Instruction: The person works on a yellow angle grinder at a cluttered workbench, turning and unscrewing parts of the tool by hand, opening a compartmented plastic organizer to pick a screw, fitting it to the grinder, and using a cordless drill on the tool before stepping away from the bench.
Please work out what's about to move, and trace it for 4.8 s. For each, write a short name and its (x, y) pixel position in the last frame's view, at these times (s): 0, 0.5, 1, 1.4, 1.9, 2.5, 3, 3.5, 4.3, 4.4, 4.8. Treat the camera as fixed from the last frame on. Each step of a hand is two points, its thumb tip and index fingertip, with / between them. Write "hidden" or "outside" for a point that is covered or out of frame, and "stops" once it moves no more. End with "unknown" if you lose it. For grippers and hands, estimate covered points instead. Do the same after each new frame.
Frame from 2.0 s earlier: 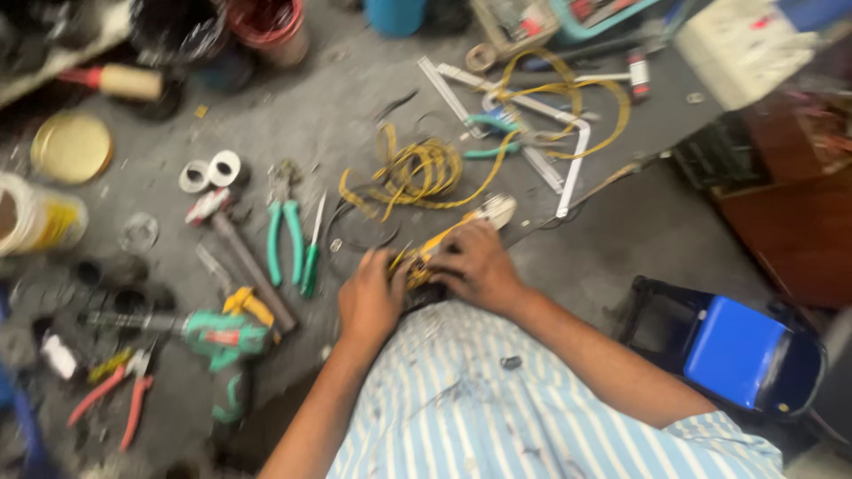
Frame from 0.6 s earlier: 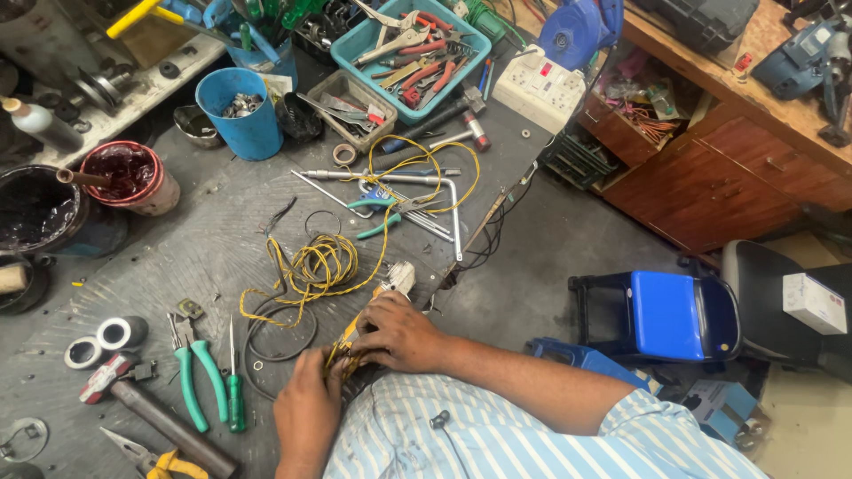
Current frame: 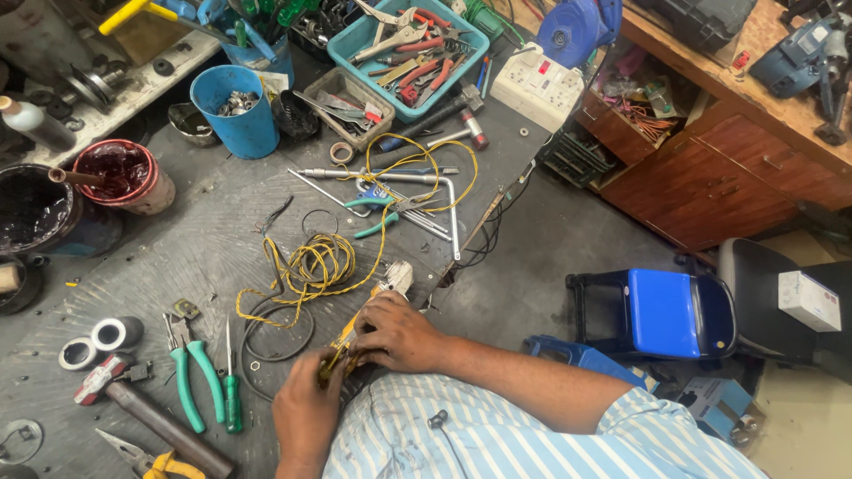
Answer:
small yellow screwdriver: (332, 359) (329, 360) (324, 359) (320, 360) (329, 356) (331, 355) (328, 354) (330, 352) (330, 355) (333, 351) (338, 342)
left hand: (343, 363)/(331, 353) (338, 365)/(327, 354) (337, 360)/(322, 348) (336, 359)/(317, 345) (338, 355)/(327, 342) (340, 357)/(337, 342) (339, 356)/(330, 343) (339, 356)/(326, 335) (341, 361)/(313, 318) (337, 362)/(316, 314) (334, 351)/(321, 310)

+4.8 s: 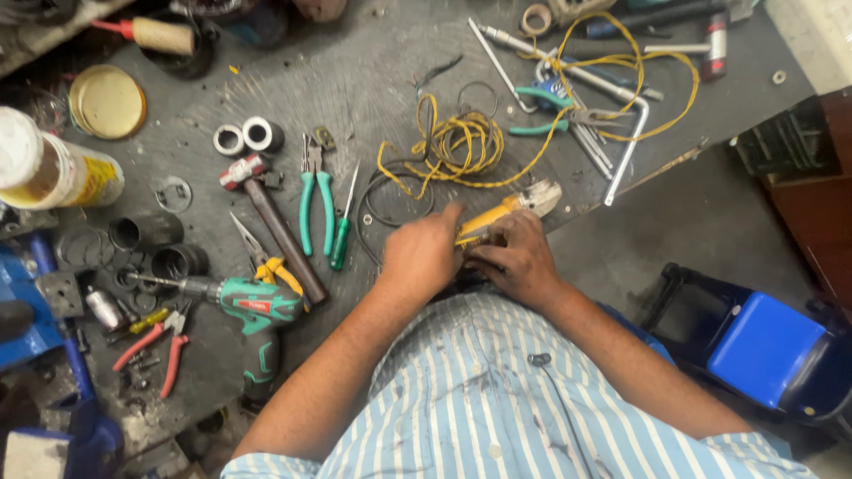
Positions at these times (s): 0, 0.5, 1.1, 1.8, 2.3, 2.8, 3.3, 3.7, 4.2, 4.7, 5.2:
yellow angle grinder: (493, 218) (491, 220) (500, 223) (497, 226) (480, 232) (478, 225) (495, 222) (510, 218) (509, 217) (501, 218) (475, 225)
small yellow screwdriver: (463, 241) (450, 245) (447, 231) (439, 227) (395, 236) (415, 234) (436, 233) (444, 221) (458, 231) (473, 241) (374, 233)
left hand: (455, 248)/(460, 202) (453, 258)/(450, 244) (461, 252)/(441, 225) (459, 249)/(440, 218) (405, 237)/(400, 227) (451, 268)/(453, 250) (452, 237)/(438, 221) (473, 246)/(446, 221) (476, 256)/(476, 239) (468, 243)/(459, 230) (340, 218)/(338, 195)
right hand: (469, 268)/(475, 252) (474, 266)/(472, 254) (482, 270)/(471, 256) (475, 273)/(468, 256) (505, 251)/(553, 239) (476, 263)/(472, 241) (503, 249)/(491, 227) (520, 244)/(506, 227) (520, 243)/(507, 228) (513, 243)/(498, 223) (478, 250)/(468, 217)

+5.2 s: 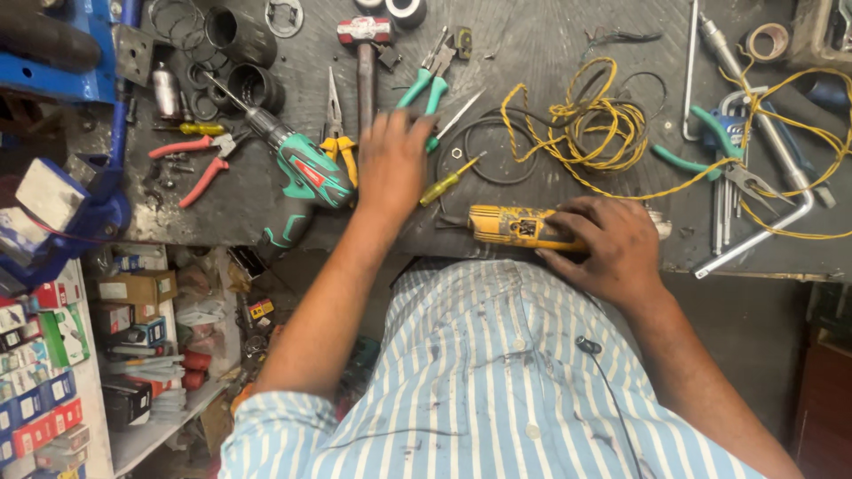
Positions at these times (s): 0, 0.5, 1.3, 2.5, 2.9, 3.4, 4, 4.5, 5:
small grimy brush cover: hidden hidden (464, 190) (513, 225) (510, 222) (516, 219) (524, 219) (511, 220) (515, 228)
left hand: (423, 140)/(436, 116) (430, 113)/(430, 103) (470, 200)/(464, 185) (496, 242)/(497, 189) (498, 235)/(497, 178) (504, 227)/(505, 175) (520, 227)/(521, 196) (479, 181)/(482, 176) (490, 60)/(489, 47)
right hand: (542, 254)/(555, 217) (559, 243)/(574, 217) (509, 251)/(524, 232) (521, 245)/(530, 226) (518, 245)/(525, 225) (526, 244)/(523, 222) (538, 251)/(530, 232) (542, 253)/(519, 229) (540, 259)/(535, 244)

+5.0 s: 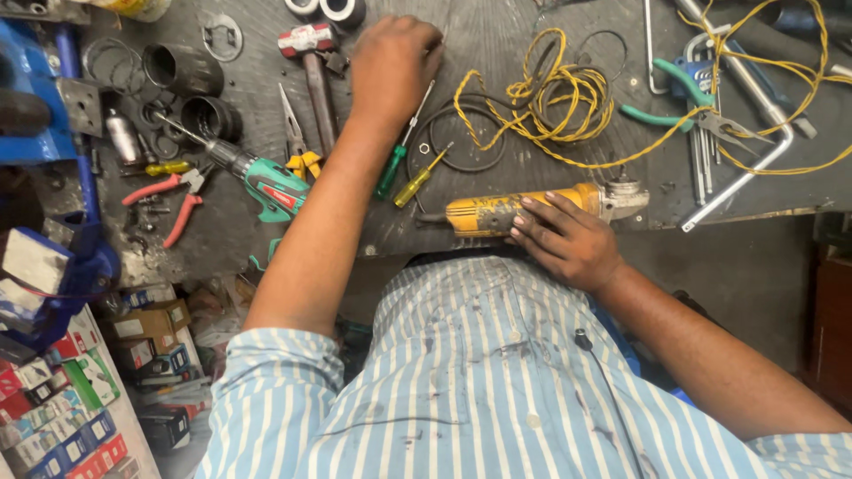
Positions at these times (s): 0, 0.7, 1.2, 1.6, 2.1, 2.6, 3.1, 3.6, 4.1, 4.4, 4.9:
yellow angle grinder: (539, 212) (566, 213) (571, 215) (567, 212) (555, 215) (538, 214) (556, 217) (559, 217) (556, 214) stops
green-handled screwdriver: (403, 145) (403, 145) (403, 145) (403, 145) (403, 145) (383, 189) (491, 221) (508, 218) (519, 228) (518, 223) (525, 232)
small grimy brush cover: (494, 217) (518, 221) (526, 223) (527, 221) (508, 221) (488, 219) hidden hidden hidden hidden hidden
left hand: (440, 49)/(436, 36) (507, 232)/(503, 219) (515, 235)/(508, 221) (518, 224)/(503, 215) (405, 202)/(388, 173) (392, 206)/(379, 177) (507, 237)/(516, 204) (525, 219)/(536, 192) (554, 234)/(565, 198) (537, 237)/(550, 210) (551, 247)/(563, 227)
right hand: (523, 244)/(516, 230) (550, 245)/(541, 234) (561, 249)/(543, 233) (559, 249)/(544, 233) (535, 236)/(533, 221) (495, 230)/(495, 192) (512, 231)/(502, 209) (511, 218)/(503, 202) (508, 221)/(510, 208) (512, 222)/(509, 208) (515, 225)/(512, 212)

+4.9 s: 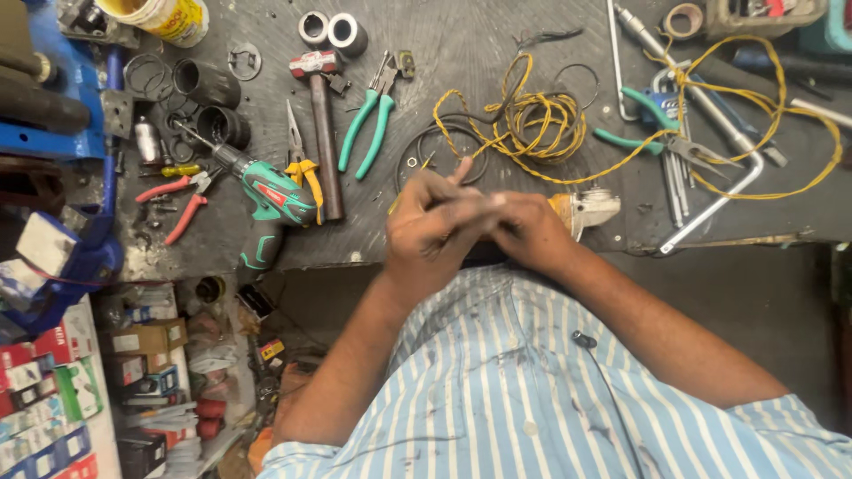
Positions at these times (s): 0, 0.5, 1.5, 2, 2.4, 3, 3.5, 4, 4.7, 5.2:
yellow angle grinder: (522, 216) (523, 215) (523, 215) (512, 212) (516, 217) (508, 209) (507, 231) stops
green-handled screwdriver: (471, 212) (473, 216) hidden hidden (380, 189) (366, 191) stops
small grimy brush cover: (405, 64) (405, 64) (405, 64) (405, 64) (405, 64) (405, 64) (405, 64) (410, 50) (484, 234) (467, 235)
left hand: (495, 225)/(499, 198) (466, 212)/(484, 206) (487, 176)/(494, 199) (486, 220)/(494, 224) (394, 191)/(391, 172) (445, 250)/(449, 200) (413, 64)/(386, 45) (406, 70)/(405, 39) (474, 247)/(471, 229) (462, 247)/(451, 211)
right hand: (483, 229)/(480, 215) (488, 224)/(488, 216) (483, 232)/(472, 209) (476, 238)/(475, 214) (608, 196)/(635, 189) (561, 251)/(595, 186) (564, 256)/(584, 239) (592, 223)/(603, 222) (499, 256)/(501, 231) (484, 256)/(478, 234)

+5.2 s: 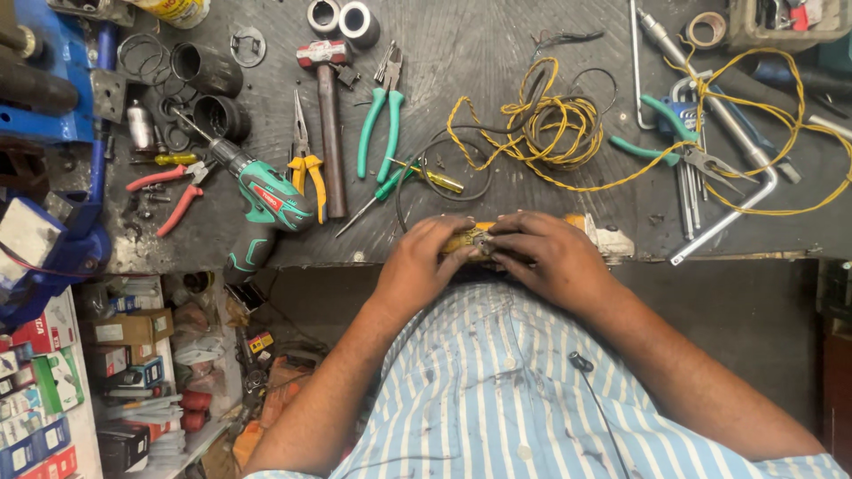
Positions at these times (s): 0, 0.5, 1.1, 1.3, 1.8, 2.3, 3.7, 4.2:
yellow angle grinder: (530, 239) (530, 237) (525, 231) (519, 228) (511, 226) (507, 235) (518, 234) (515, 245)
left hand: (478, 256)/(468, 218) (482, 247)/(466, 222) (459, 255)/(464, 221) (463, 241)/(459, 212) (471, 237)/(465, 208) (461, 246)/(457, 223) (448, 247)/(459, 230) (433, 329)/(432, 313)
right hand: (500, 265)/(495, 243) (499, 255)/(496, 230) (503, 268)/(504, 257) (487, 262)/(509, 249) (487, 255)/(487, 249) (474, 260)/(475, 228) (495, 262)/(494, 234) (524, 267)/(506, 228)

